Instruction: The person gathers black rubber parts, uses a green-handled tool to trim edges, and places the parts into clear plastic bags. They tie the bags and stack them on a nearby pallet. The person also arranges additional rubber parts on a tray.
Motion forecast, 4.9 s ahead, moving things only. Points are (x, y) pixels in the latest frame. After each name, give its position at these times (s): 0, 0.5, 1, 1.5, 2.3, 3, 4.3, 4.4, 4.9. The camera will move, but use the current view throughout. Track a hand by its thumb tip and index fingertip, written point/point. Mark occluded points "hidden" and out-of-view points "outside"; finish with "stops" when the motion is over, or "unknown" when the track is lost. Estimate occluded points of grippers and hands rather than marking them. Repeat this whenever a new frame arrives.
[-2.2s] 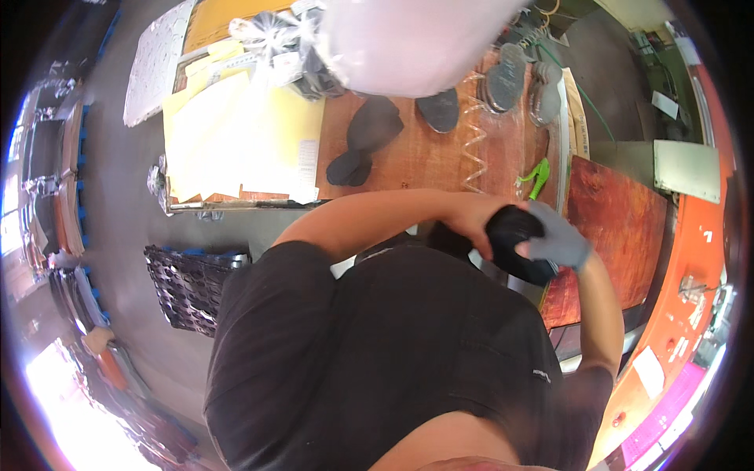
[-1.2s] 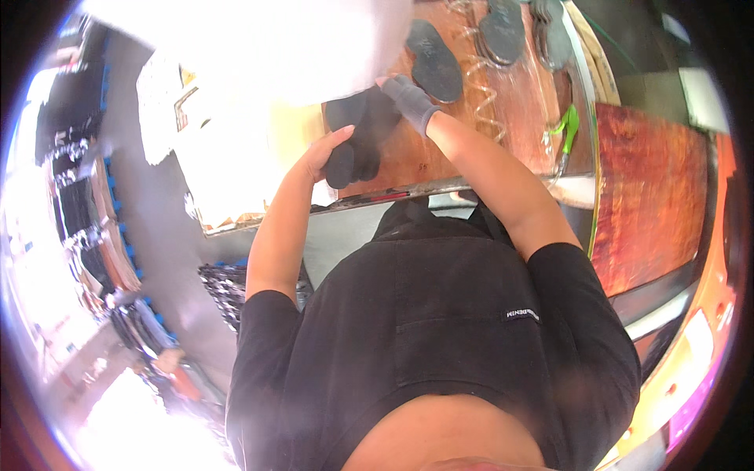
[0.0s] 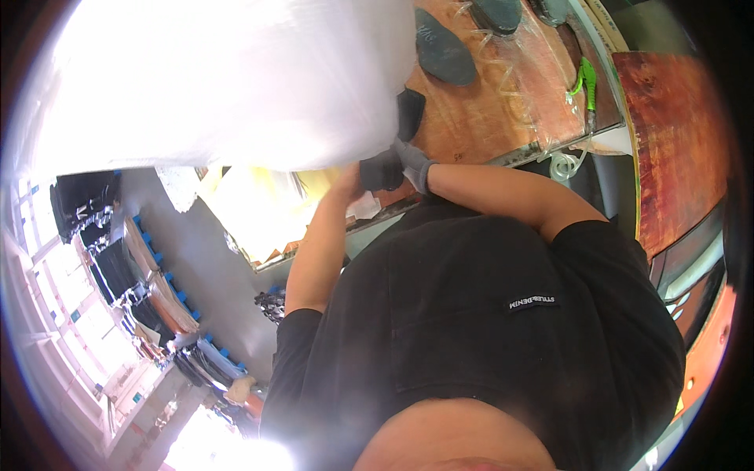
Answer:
stack of black rubber soles: (384, 162) (386, 143) (399, 160) (384, 143) (385, 150) (388, 148) (402, 137) (403, 134) (408, 119)
left hand: (367, 151)/(376, 146) (311, 85)/(337, 80) (328, 109)/(361, 102) (369, 134)/(394, 135) (334, 87)/(352, 84) (345, 153)/(374, 143) (355, 148)/(371, 136) (355, 148)/(372, 138) (364, 147)/(377, 138)
right hand: (385, 135)/(384, 148) (394, 89)/(402, 101) (397, 121)/(390, 131) (393, 128)/(373, 143) (377, 94)/(382, 105) (390, 107)/(385, 113) (405, 52)/(403, 59) (410, 51)/(407, 57) (450, 110)/(446, 114)

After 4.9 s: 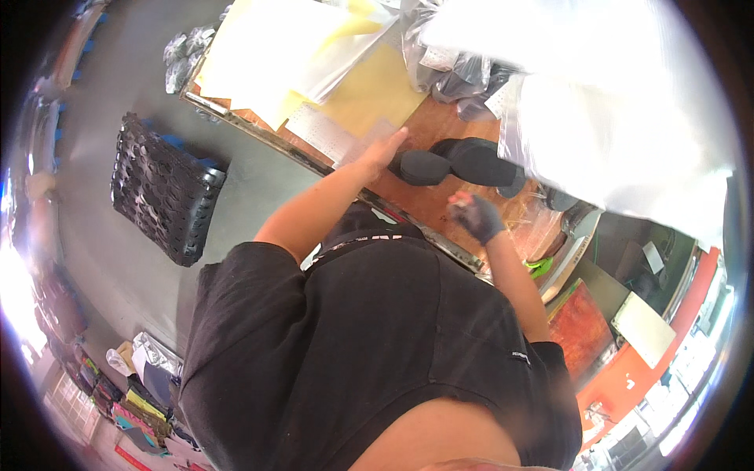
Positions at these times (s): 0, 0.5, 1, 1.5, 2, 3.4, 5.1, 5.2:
bundle of translucent plastic bags: (601, 106) (601, 106) (601, 106) (701, 120) hidden (723, 177) (630, 74) (630, 74)
left hand: (401, 133)/(406, 138) (414, 147)/(419, 160) (455, 151)/(456, 115) (640, 215)/(667, 206) unknown
right hand: (470, 190)/(461, 186) (397, 187)/(393, 181) (524, 229)/(519, 220) unknown

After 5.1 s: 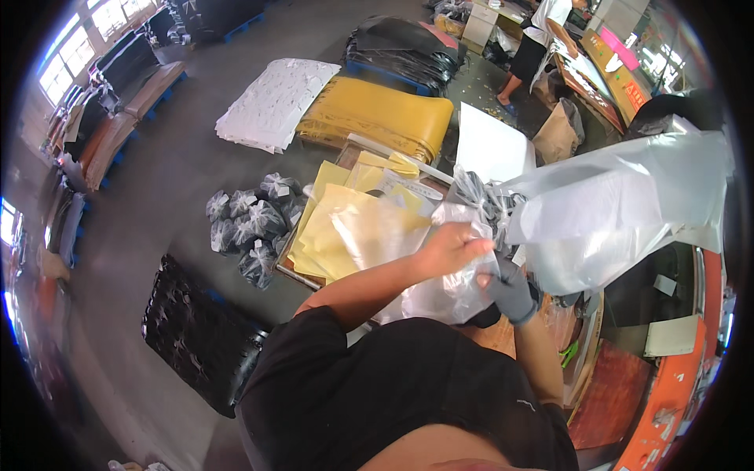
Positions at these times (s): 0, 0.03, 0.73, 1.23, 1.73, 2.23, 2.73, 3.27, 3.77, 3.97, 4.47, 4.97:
clear plastic bag: (448, 271) (447, 269) (474, 260) (494, 275) (495, 299) (506, 306) (507, 313) (491, 321) (499, 324) (513, 321) (504, 303) (473, 313)
clear plastic bag: (371, 239) (367, 237) (382, 214) stops
left hand: (488, 250)/(471, 254) (482, 245)/(465, 249) (474, 287)/(465, 280) (471, 277)/(462, 272) (474, 294)/(465, 292) (453, 278)/(462, 252) (465, 293)/(473, 277) (452, 278)/(459, 274) (451, 273)/(464, 278) (461, 281)/(471, 288) (455, 298)/(457, 297) (426, 318)/(426, 317)
right hand: (487, 283)/(488, 265) (478, 286)/(475, 273) (483, 281)/(474, 279) (501, 281)/(497, 279) (509, 283)/(497, 284) (557, 300)/(541, 311) (538, 336)/(544, 332) (523, 353)/(529, 345) (551, 344)/(551, 334) (567, 328)/(565, 318) (538, 271)/(536, 269) (504, 286)/(504, 286)

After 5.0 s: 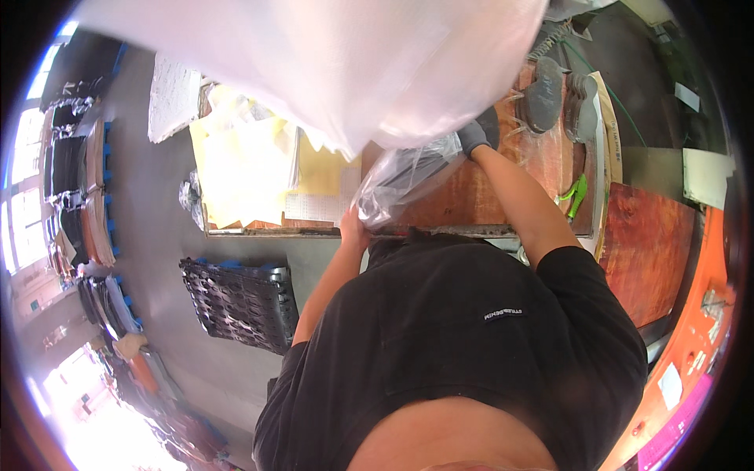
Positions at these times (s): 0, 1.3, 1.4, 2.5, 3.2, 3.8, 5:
stack of black rubber soles: (409, 173) (415, 156) (418, 154) (397, 176) stops
clear plastic bag: (405, 179) (417, 161) (420, 159) (398, 176) stops
left hand: (358, 204)/(362, 200) (403, 192)/(389, 151) (404, 192)/(390, 151) (146, 414)/(139, 429) (90, 304)/(84, 305) (112, 223)/(110, 216) (214, 41)/(218, 33)
right hand: (447, 126)/(451, 124) (450, 147)/(449, 125) (453, 146)/(451, 126) (199, 251)/(191, 249) (220, 169)/(225, 152) (184, 112)/(192, 106) (199, 99)/(207, 97)

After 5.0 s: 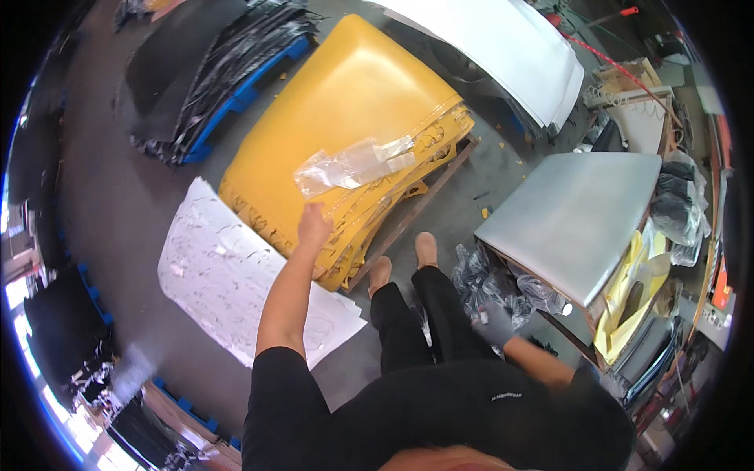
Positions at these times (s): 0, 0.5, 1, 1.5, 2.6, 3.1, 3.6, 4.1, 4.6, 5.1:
clear plastic bag: (352, 166) (355, 178) (443, 281) (478, 354) (573, 390) (592, 374) (605, 377) (647, 336) (674, 320) (695, 287)
left hand: (333, 223)/(323, 206) (350, 200)/(345, 186) (423, 306)/(423, 302) (457, 341)/(453, 332) (606, 303)/(609, 288) (640, 312)/(643, 293) (620, 312)/(616, 293) (646, 359)/(660, 351) (678, 321)/(679, 314) (691, 298)/(699, 277)
right hand: (475, 319)/(481, 308) (450, 326)/(456, 313) (432, 329)/(446, 304) (474, 361)/(474, 352) (552, 415)/(552, 409) (581, 389)/(577, 385) (597, 390)/(592, 389) (643, 362)/(644, 355) (673, 329)/(670, 326) (698, 283)/(696, 280)

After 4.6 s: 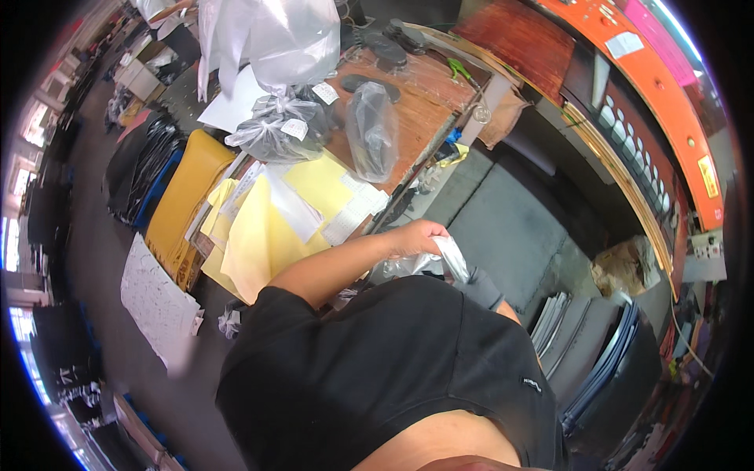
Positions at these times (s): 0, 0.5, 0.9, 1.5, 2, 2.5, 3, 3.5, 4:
stack of black rubber soles: (372, 130) (372, 130) (372, 130) (372, 130) (372, 130) (372, 130) (372, 130) (371, 145) (370, 135)
clear plastic bag: (430, 259) (463, 182) (424, 148) (361, 60) (330, 109) (337, 106) (343, 102) hidden hidden
left hand: (441, 256)/(451, 245) (464, 204)/(438, 158) (443, 156)/(420, 137) (363, 65)/(350, 59) (334, 106)/(318, 106) (347, 119)/(336, 120) (359, 112)/(346, 110) (379, 164)/(350, 178) (386, 166)/(354, 167)
right hand: (454, 278)/(451, 275) (473, 170)/(462, 170) (428, 123)/(419, 125) (403, 112)/(403, 102) (358, 111)/(355, 93) (359, 106)/(349, 91) (365, 100)/(359, 87) (366, 115)/(364, 115) (371, 116)/(359, 107)

